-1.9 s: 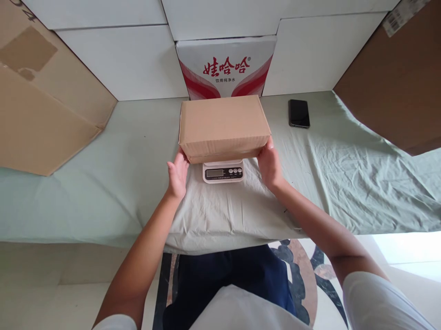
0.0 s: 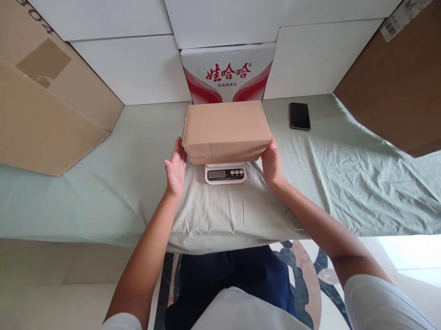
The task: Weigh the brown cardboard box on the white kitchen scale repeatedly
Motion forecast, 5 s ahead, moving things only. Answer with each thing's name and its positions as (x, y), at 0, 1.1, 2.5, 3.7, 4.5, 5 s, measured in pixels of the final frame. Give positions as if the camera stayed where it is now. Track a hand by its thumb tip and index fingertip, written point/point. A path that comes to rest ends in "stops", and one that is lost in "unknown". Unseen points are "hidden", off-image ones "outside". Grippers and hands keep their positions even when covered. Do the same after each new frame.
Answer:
small brown cardboard box: (226, 132) (226, 133) (222, 109) (222, 110) (218, 96) (227, 130)
left hand: (157, 162)/(182, 137) (163, 162)/(190, 140) (172, 116)/(176, 110) (180, 114)/(199, 110) (171, 109)/(191, 102) (179, 163)/(197, 143)
right hand: (272, 144)/(265, 128) (270, 144)/(256, 131) (256, 110)/(258, 101) (253, 110)/(244, 105) (251, 101)/(244, 89) (263, 150)/(261, 129)

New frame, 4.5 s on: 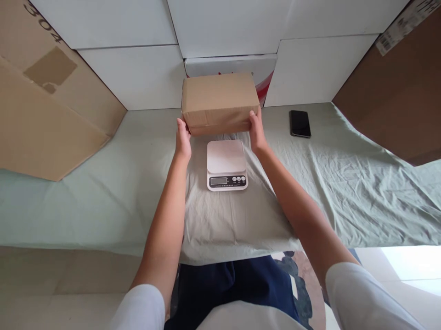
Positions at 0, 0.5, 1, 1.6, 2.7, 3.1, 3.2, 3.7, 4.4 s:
small brown cardboard box: (220, 104) (229, 137) stops
left hand: (175, 116)/(194, 108) (182, 171)/(200, 150) (180, 168)/(201, 151) (180, 167)/(199, 149) (177, 166)/(197, 147) (146, 166)/(162, 141) (149, 164)/(162, 142) (154, 162)/(169, 142) (170, 159)/(180, 140)
right hand: (253, 109)/(247, 98) (265, 158)/(264, 137) (263, 157)/(262, 136) (262, 158)/(261, 136) (263, 157)/(261, 135) (293, 146)/(290, 128) (290, 146)/(286, 129) (284, 145)/(279, 132) (281, 142)/(277, 132)

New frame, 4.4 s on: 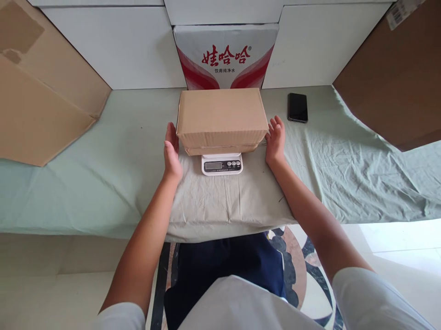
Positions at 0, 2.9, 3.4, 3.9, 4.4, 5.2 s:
small brown cardboard box: (223, 121) (219, 99) (218, 98) (217, 87) (219, 122) (219, 122)
left hand: (162, 143)/(171, 123) (175, 104)/(193, 97) (169, 103)/(187, 98) (171, 103)/(188, 93) (171, 155)/(184, 134) (174, 152)/(185, 134)
right hand: (277, 126)/(273, 116) (245, 100)/(246, 87) unknown

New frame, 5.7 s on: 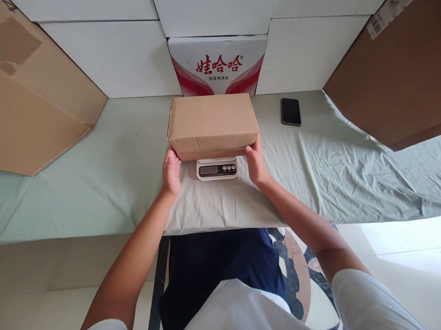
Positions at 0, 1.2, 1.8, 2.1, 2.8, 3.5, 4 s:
small brown cardboard box: (213, 126) (212, 126) (213, 126) (213, 126) (213, 126) (212, 126) (210, 96)
left hand: (168, 157)/(180, 139) (164, 158)/(183, 139) (163, 158)/(182, 139) (161, 158)/(181, 138) (158, 158)/(178, 138) (159, 163)/(178, 136) (162, 107)/(182, 103)

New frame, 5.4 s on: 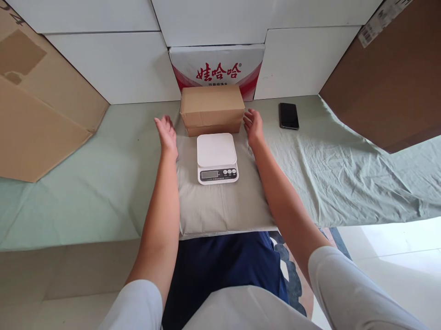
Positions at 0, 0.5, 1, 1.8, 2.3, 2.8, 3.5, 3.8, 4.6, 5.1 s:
small brown cardboard box: (212, 110) (212, 110) (211, 101) (215, 131) stops
left hand: (150, 119)/(168, 111) (173, 118)/(188, 113) (162, 139)/(173, 117) (175, 166)/(181, 145) (156, 165)/(159, 139) (169, 166)/(182, 146) (158, 165)/(167, 140) stops
right hand: (254, 109)/(247, 110) (234, 115)/(234, 111) (241, 127)/(244, 103) (242, 153)/(245, 134) (266, 143)/(269, 125) (245, 155)/(244, 137) (262, 146)/(266, 127) (266, 144)/(268, 126) (261, 145)/(260, 130) (260, 144)/(255, 132)

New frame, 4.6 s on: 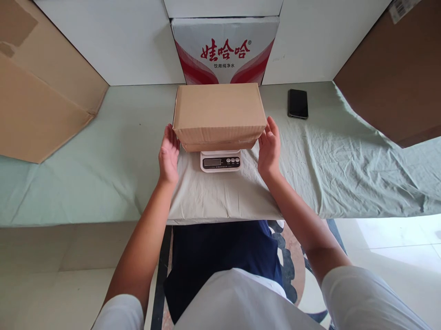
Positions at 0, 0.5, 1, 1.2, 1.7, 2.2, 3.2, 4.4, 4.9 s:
small brown cardboard box: (219, 117) (219, 117) (219, 117) (219, 117) (219, 117) (219, 117) (219, 117) (217, 94) (217, 95)
left hand: (158, 149)/(168, 124) (160, 150)/(170, 124) (162, 149)/(171, 124) (161, 149)/(171, 125) (160, 149)/(171, 125) (164, 151)/(175, 125) (169, 149)/(181, 127) (176, 100)/(190, 97) (169, 98)/(180, 94)
right hand: (268, 133)/(267, 117) (266, 131)/(261, 118) (266, 131)/(257, 122) (266, 130)/(256, 123) (265, 130)/(254, 125) (263, 134)/(253, 123) (256, 136)/(252, 117) (245, 97)/(242, 93) (248, 100)/(252, 91)

